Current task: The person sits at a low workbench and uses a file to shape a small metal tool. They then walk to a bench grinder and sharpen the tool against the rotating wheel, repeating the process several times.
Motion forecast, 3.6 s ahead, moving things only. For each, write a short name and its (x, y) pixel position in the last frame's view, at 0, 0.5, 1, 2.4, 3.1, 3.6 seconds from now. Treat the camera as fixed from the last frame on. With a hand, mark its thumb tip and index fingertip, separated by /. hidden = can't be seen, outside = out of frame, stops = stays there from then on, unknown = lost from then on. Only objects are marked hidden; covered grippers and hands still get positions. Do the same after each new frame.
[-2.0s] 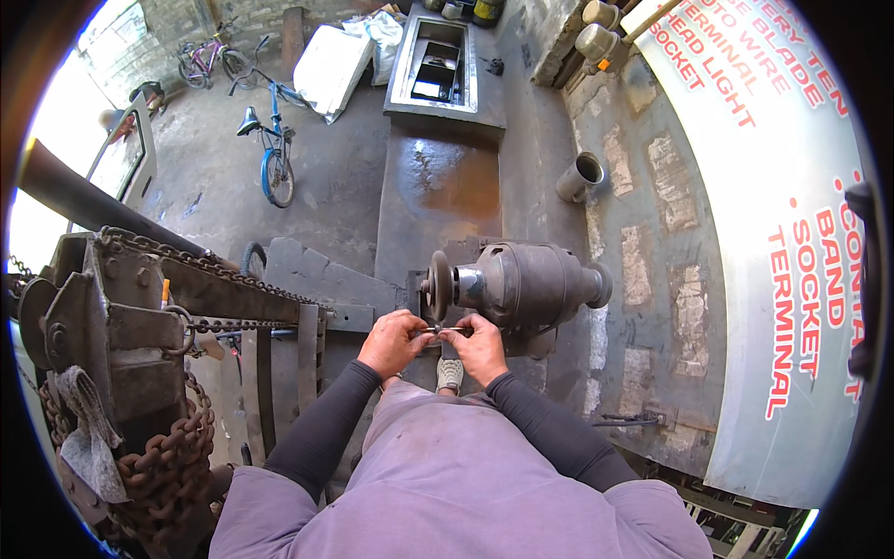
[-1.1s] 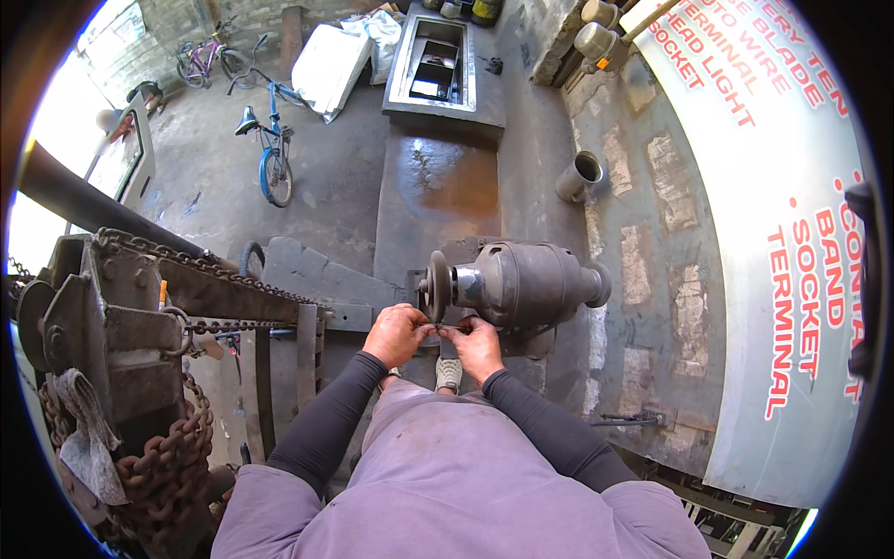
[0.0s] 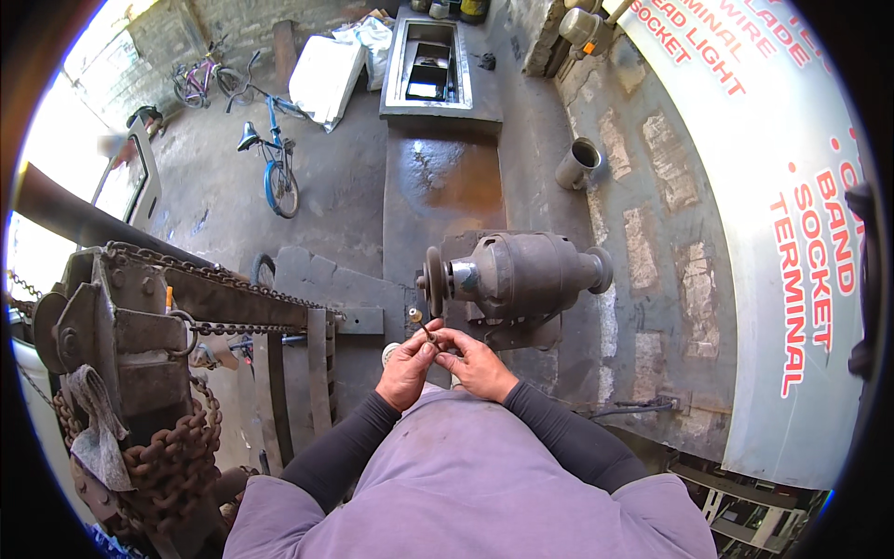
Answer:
thin metal rod with brass tip and curved brass fork: (427, 333) (426, 343) (437, 351) (419, 311) (424, 320) (420, 314)
left hand: (430, 345)/(443, 328) (432, 356)/(427, 337) (442, 356)/(438, 350) (399, 297)/(392, 294) (413, 316)/(403, 308) (401, 306)/(393, 302)
right hand: (437, 357)/(434, 333) (456, 355)/(452, 348) (447, 366)/(450, 347) (448, 320)/(449, 318) stops

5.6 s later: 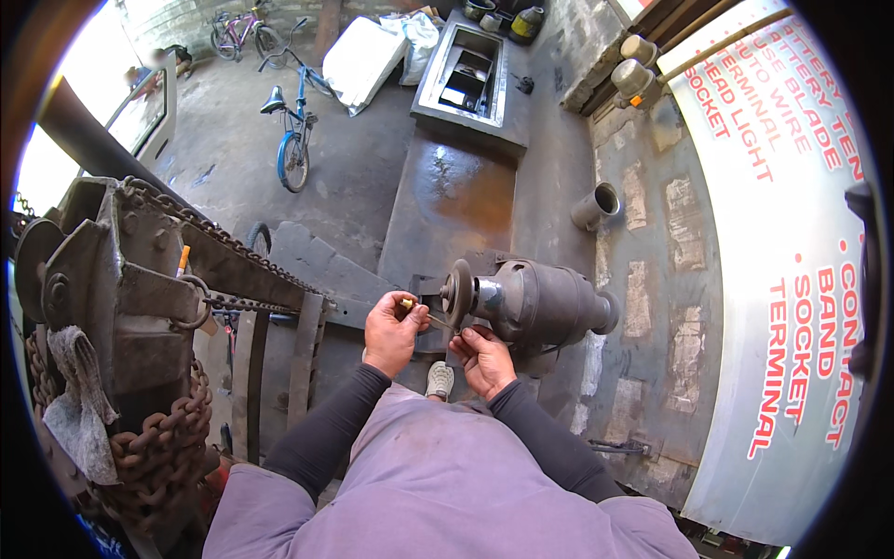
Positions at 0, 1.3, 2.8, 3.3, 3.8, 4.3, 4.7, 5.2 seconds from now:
thin metal rod with brass tip and curved brass fork: (434, 319) (436, 316) (435, 346) (436, 349) (428, 354) (442, 349) (389, 318) (376, 334)
left hand: (422, 304)/(415, 299) (423, 304)/(417, 297) (405, 337)/(402, 330) (449, 358)/(449, 346) (448, 366)/(448, 355) (467, 358)/(467, 346) (424, 320)/(422, 312) (398, 327)/(387, 319)
right hand: (466, 330)/(468, 329) (468, 331)/(468, 328) (466, 360)/(471, 345) (475, 371)/(477, 354) (469, 374)/(473, 358) (473, 362)/(479, 355) (494, 353)/(494, 349) (504, 330)/(495, 341)

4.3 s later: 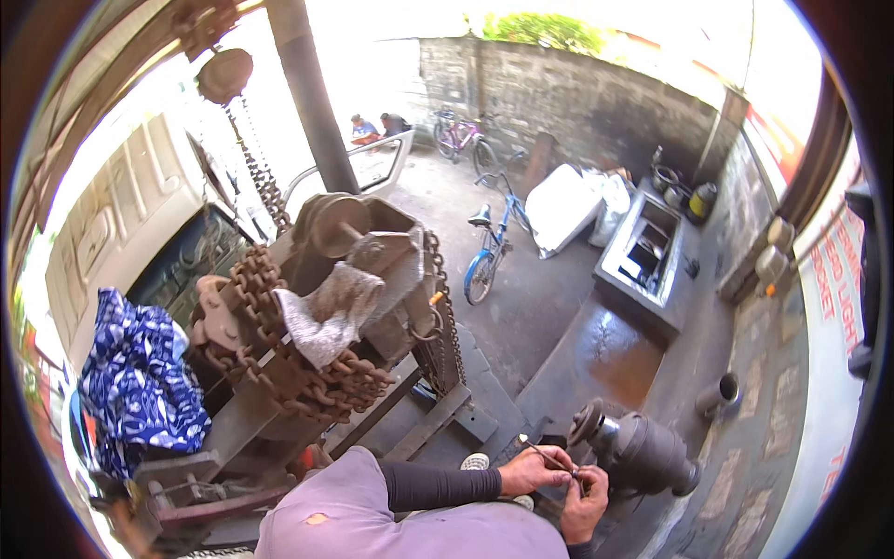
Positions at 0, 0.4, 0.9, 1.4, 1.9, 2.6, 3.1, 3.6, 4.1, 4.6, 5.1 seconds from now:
thin metal rod with brass tip and curved brass fork: (553, 461) (530, 420) (523, 429) outside outside hidden hidden hidden hidden hidden hidden
left hand: (568, 475)/(572, 468) (553, 431)/(554, 426) (534, 427)/(529, 419) (446, 552)/(435, 551) outside outside unknown
right hand: (571, 480)/(578, 475) (587, 488)/(588, 486) (601, 482)/(589, 489) (614, 458)/(601, 467) (505, 517)/(506, 515) outside unknown

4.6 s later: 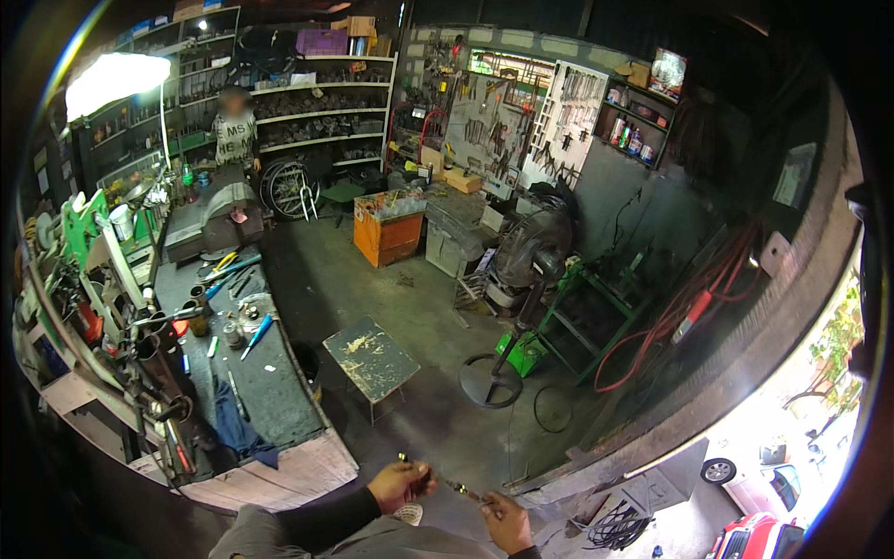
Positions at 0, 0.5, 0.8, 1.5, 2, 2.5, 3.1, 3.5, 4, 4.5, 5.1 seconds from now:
thin metal rod with brass tip and curved brass fork: (446, 481) (454, 353) (429, 310) (420, 212) (382, 187) (383, 186) (371, 212) (371, 210) (371, 210) hidden hidden
left hand: (423, 466)/(431, 472) (443, 353)/(449, 356) (415, 311)/(420, 314) (414, 214)/(417, 219) (377, 194)/(380, 197) (344, 203)/(344, 207) (375, 251)/(377, 255) (379, 240)/(382, 248) (393, 247)/(391, 254) (382, 219)/(367, 223) (378, 206)/(370, 211)
right hand: (482, 510)/(486, 495) (544, 366)/(545, 357) (525, 247)/(524, 234) (463, 179)/(456, 175) (390, 191)/(387, 193) (382, 188)/(382, 192) (376, 220)/(378, 222) (373, 219)/(374, 222) (367, 206)/(369, 208) (380, 197)/(379, 202) (372, 195)/(370, 197)

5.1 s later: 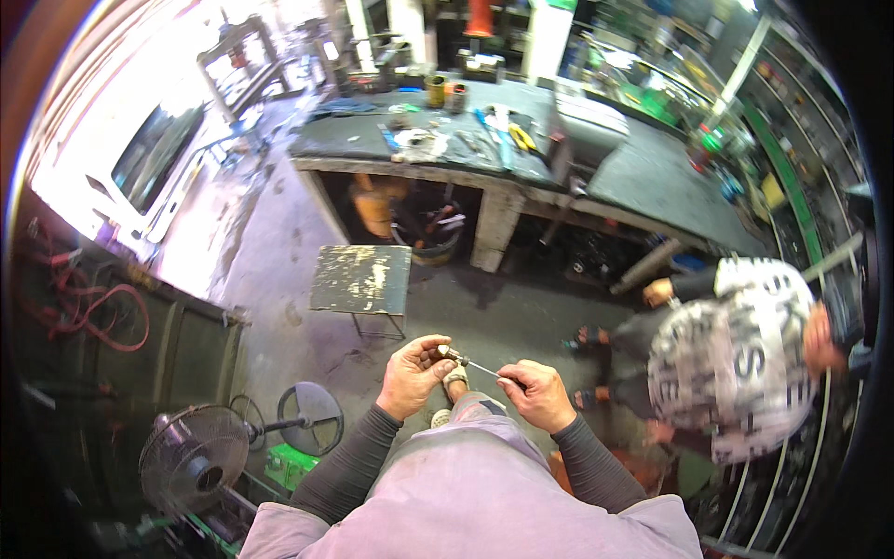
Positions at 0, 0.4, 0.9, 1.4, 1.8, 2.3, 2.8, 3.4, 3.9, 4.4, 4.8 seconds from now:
silver metal rod with brass end fittings: (481, 368) (386, 313) (224, 322) (184, 332) (161, 257) (188, 162) (215, 97) (234, 77) (240, 60) (260, 66) (281, 53)
left hand: (451, 364)/(448, 339) (374, 327)/(368, 314) (214, 343)/(209, 341) (176, 367)/(173, 368) (154, 275)/(152, 278) (181, 173)/(180, 174) (204, 108)/(204, 108) (227, 83)/(226, 84) (234, 64)/(233, 67) (256, 70)/(256, 73) (274, 56)/(275, 57)
right hand: (500, 383)/(500, 376) (404, 313)/(406, 307) (244, 301)/(244, 297) (200, 296)/(201, 297) (191, 237)/(193, 239) (251, 165)/(256, 164) (295, 160)/(303, 160) (289, 89)/(294, 90) (326, 105)/(332, 106) (310, 83)/(314, 85) (298, 50)/(300, 51)

